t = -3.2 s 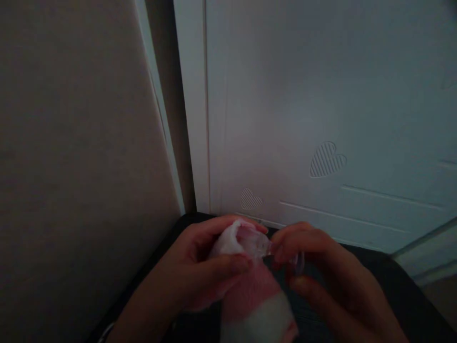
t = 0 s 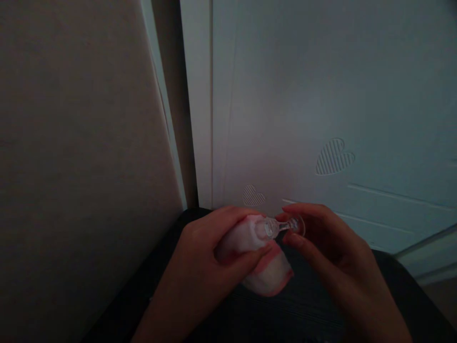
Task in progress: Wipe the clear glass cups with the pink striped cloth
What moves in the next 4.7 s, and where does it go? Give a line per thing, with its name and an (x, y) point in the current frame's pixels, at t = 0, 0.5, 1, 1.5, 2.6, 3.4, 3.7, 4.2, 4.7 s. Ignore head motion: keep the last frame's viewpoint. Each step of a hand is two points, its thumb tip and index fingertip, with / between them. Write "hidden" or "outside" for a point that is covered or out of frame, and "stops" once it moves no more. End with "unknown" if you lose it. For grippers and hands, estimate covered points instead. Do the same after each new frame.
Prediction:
pink and white striped cloth: (256, 255) (255, 254) (253, 251) (259, 245) (251, 241) (240, 241) (237, 242) (248, 252) (247, 253)
small clear stemmed glass: (276, 228) (275, 232) (278, 237) (283, 236) (279, 239) (272, 239) (271, 243) (272, 248) (276, 247)
left hand: (268, 246)/(264, 228) (267, 246)/(261, 224) (267, 248)/(264, 222) (266, 251)/(275, 213) (261, 246)/(261, 216) (249, 236)/(249, 231) (244, 235)/(245, 240) (248, 235)/(243, 235) unknown
right hand: (285, 235)/(284, 214) (287, 239)/(287, 227) (286, 245)/(293, 238) (290, 244)/(295, 238) (287, 251)/(292, 236) (274, 257)/(281, 237) (272, 263)/(283, 244) (271, 281)/(284, 252) (281, 269)/(294, 243)

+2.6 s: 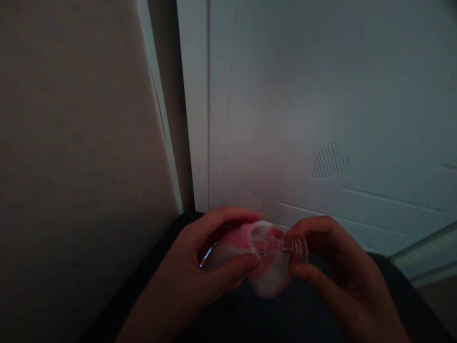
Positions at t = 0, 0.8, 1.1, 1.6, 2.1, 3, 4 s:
pink and white striped cloth: (248, 250) (237, 251) (234, 253) (245, 263) (245, 265) (243, 268) (252, 275)
small clear stemmed glass: (277, 247) (270, 247) (269, 252) (270, 259) (274, 257) (292, 276) (295, 263)
left hand: (259, 255)/(258, 223) (246, 245)/(246, 240) (241, 244)/(243, 251) (246, 245)/(240, 245) unknown
right hand: (285, 260)/(290, 244) (272, 267)/(279, 246) (270, 274)/(282, 253) (270, 296)/(283, 263) (280, 281)/(293, 253) (304, 275)/(275, 255) (279, 273)/(279, 242)

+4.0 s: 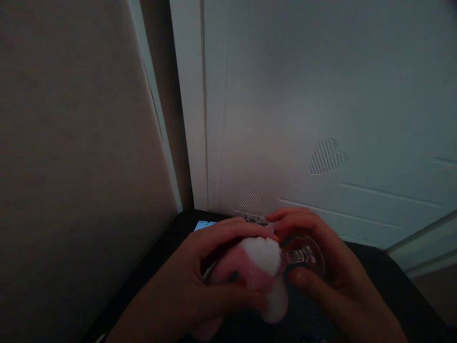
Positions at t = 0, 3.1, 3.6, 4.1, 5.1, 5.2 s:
pink and white striped cloth: (251, 269) hidden (240, 254) (243, 254) (249, 254) (249, 252)
small clear stemmed glass: (294, 256) (282, 240) (281, 235) (282, 236) (289, 243) (287, 242)
right hand: (279, 266)/(278, 236) (285, 254)/(278, 239) (281, 252)/(276, 223) (283, 250)/(281, 236) (288, 253)/(290, 245) (285, 255)/(289, 241)

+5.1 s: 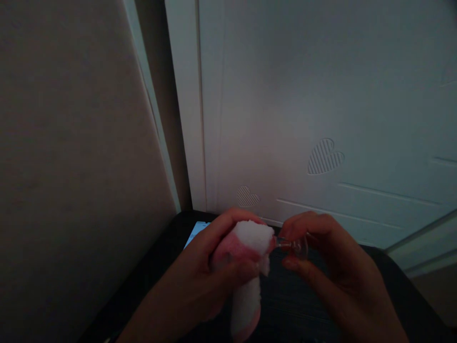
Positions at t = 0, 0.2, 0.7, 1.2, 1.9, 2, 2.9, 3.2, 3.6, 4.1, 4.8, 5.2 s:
pink and white striped cloth: (244, 255) (244, 254) (246, 251) (244, 250) (245, 248) (249, 245) (249, 248) (248, 247) (249, 246) (249, 247) (248, 255) (250, 256)
left hand: (271, 254)/(263, 232) (265, 244)/(261, 230) (264, 247)/(265, 229) (263, 257)/(266, 232) (246, 250)/(260, 225) (246, 251)/(262, 227) (249, 256)/(263, 229) (251, 252)/(267, 231) (249, 254)/(267, 233) (256, 254)/(267, 230) (264, 248)/(268, 234) (266, 247)/(272, 237)
right hand: (285, 254)/(286, 247) (282, 257)/(285, 242) (288, 239)/(277, 237) (285, 249)/(282, 242) (272, 249)/(272, 234) (273, 248)/(272, 233) (266, 253)/(264, 239) (268, 255)/(263, 241) (270, 253)/(263, 238) (270, 252)/(264, 233) (274, 253)/(274, 228) (269, 247)/(272, 227)

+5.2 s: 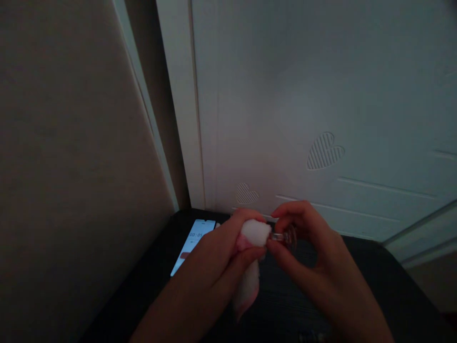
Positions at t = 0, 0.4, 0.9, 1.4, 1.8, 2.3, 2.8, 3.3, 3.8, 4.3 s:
pink and white striped cloth: (250, 252) (250, 246) (266, 240) (255, 239) (250, 248) (244, 257) (243, 257) (230, 240) (236, 239) (241, 241)
small clear stemmed glass: (281, 236) (280, 234) (289, 230) (280, 228) (283, 232) (290, 236) (287, 236) (285, 229) (289, 224) (281, 231)
left hand: (267, 242)/(273, 231) (265, 239)/(270, 230) (269, 238)/(274, 236) (263, 236)/(265, 222) (265, 243)/(266, 223) (257, 246)/(258, 219) (242, 224)/(252, 226) (223, 211)/(234, 212) (235, 220)/(243, 224) (236, 226)/(249, 223)
right hand: (269, 242)/(272, 222) (269, 240)/(273, 224) (283, 240)/(280, 232) (276, 235)/(271, 224) (284, 242)/(283, 223) (289, 244)/(294, 226) (298, 241)/(302, 226) (304, 239)/(307, 226) (304, 246)/(311, 226) (296, 255)/(306, 234)

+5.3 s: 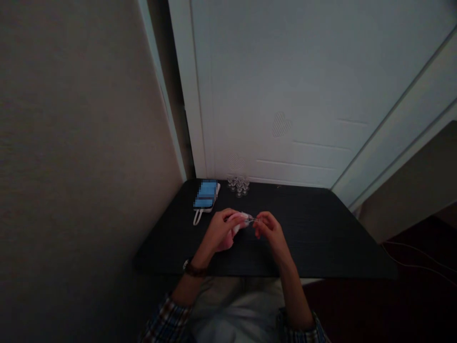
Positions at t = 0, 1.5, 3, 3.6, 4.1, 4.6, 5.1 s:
pink and white striped cloth: (233, 230) (226, 233) (221, 230) stops
small clear stemmed glass: (250, 220) hidden (243, 231) stops
left hand: (243, 217)/(243, 212) (240, 231)/(240, 225) (232, 227)/(230, 219) (234, 230)/(234, 222) unknown

